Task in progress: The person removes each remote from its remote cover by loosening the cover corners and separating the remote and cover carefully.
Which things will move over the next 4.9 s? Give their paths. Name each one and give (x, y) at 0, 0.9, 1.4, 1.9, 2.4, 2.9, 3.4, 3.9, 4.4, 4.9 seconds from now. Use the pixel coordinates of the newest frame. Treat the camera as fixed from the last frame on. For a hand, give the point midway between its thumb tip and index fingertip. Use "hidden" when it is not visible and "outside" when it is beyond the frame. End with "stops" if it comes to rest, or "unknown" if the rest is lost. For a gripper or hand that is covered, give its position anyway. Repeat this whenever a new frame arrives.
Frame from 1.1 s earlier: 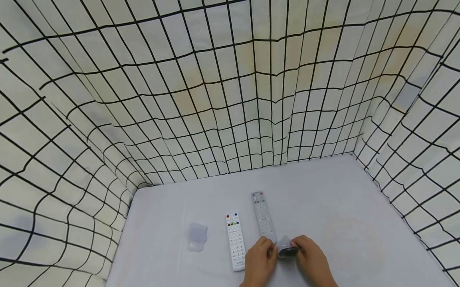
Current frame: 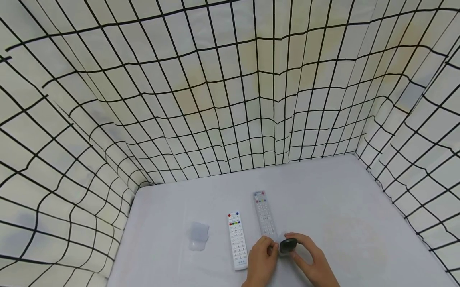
black remote control: (287, 246) (302, 233) (304, 233) (316, 227) (313, 233) (313, 234) (312, 234) (302, 230) (293, 235) (285, 243)
short translucent remote cover: (283, 252) (292, 252) (296, 254) (288, 263) (289, 262) (299, 270) (292, 270) (291, 275) stops
left hand: (269, 245) (277, 259) (280, 266) (276, 273) (282, 270) (286, 276) (273, 269) (274, 256) (277, 244) (272, 238)
right hand: (280, 242) (296, 226) (300, 220) (315, 212) (310, 215) (311, 216) (308, 217) (296, 221) (285, 233) (278, 246)

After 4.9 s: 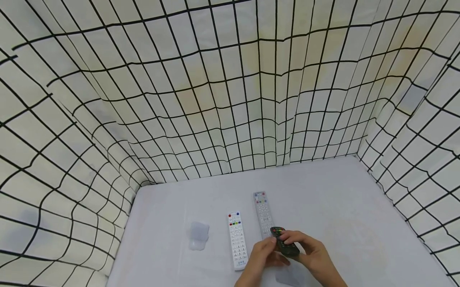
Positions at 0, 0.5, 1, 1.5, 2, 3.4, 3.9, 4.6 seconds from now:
black remote control: (285, 244) (282, 238) (287, 234) (285, 232) (290, 233) (292, 232) (289, 225) (290, 231)
white remote control: (238, 241) (238, 241) (238, 241) (238, 241) (238, 241) (238, 241) (238, 241) (237, 224)
left hand: (272, 239) (269, 236) (274, 231) (272, 227) (276, 228) (275, 230) (251, 229) (242, 232)
right hand: (278, 246) (280, 237) (281, 229) (282, 226) (286, 229) (286, 229) (273, 226) (259, 227)

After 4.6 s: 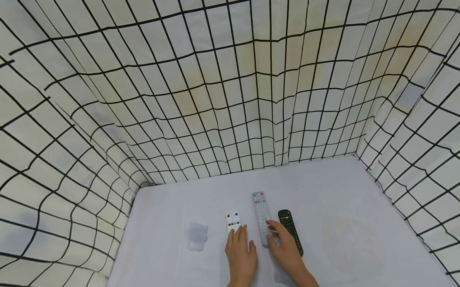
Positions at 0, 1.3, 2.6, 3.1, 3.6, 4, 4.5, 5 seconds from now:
white remote control: (234, 224) (241, 239) (223, 225) (226, 223) (226, 234) stops
long gray remote in translucent cover: (263, 217) (263, 217) (263, 212) (261, 213) (261, 216) (262, 226) (261, 229) (265, 232)
left hand: (240, 232) (230, 232) (219, 233) (225, 232) (248, 223) (252, 225) (253, 230) (256, 231)
right hand: (257, 227) (234, 237) (248, 236) (251, 236) (260, 223) (268, 220) (264, 219) (264, 221)

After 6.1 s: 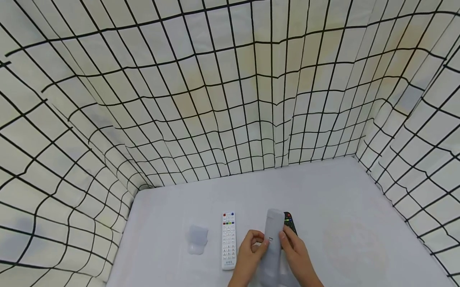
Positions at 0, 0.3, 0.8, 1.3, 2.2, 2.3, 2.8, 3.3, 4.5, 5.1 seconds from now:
long gray remote in translucent cover: (272, 245) (272, 246) (273, 239) (271, 233) (261, 227) (261, 227) (265, 232) (264, 243) (265, 251) (260, 261)
left hand: (257, 234) (257, 235) (260, 236) (259, 232) (249, 223) (249, 223) (253, 229) (254, 239) (260, 243) (252, 253)
right hand: (268, 225) (269, 222) (265, 221) (266, 216) (258, 214) (258, 214) (262, 208) (265, 212) (270, 216) (258, 227)

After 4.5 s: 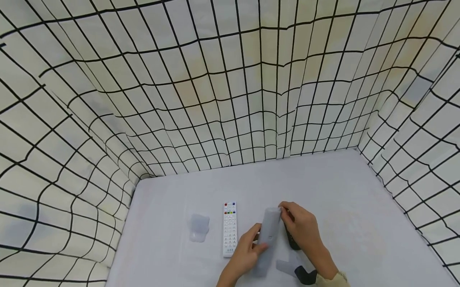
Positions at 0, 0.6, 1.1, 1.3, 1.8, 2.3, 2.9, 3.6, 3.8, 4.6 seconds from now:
long gray remote in translucent cover: (267, 241) (261, 251) (265, 257) (265, 260) (264, 257) (266, 260) (266, 257) (265, 245) (264, 244) (261, 242)
left hand: (261, 234) (254, 242) (255, 250) (255, 254) (255, 253) (258, 257) (257, 254) (254, 233) (251, 232) (243, 230)
right hand: (272, 207) (260, 218) (255, 228) (260, 232) (261, 233) (264, 240) (263, 234) (264, 227) (261, 227) (254, 228)

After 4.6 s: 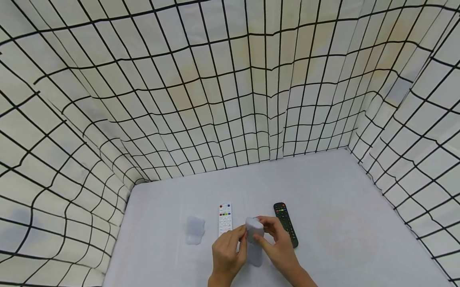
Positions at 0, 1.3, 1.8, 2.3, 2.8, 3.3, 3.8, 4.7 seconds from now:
long gray remote in translucent cover: (254, 240) (257, 239) (257, 242) (258, 246) (257, 240) (257, 241) (258, 245) (259, 249)
right hand: (248, 227) (251, 229) (250, 232) (252, 236) (253, 244) (254, 241) (256, 237) (255, 235)

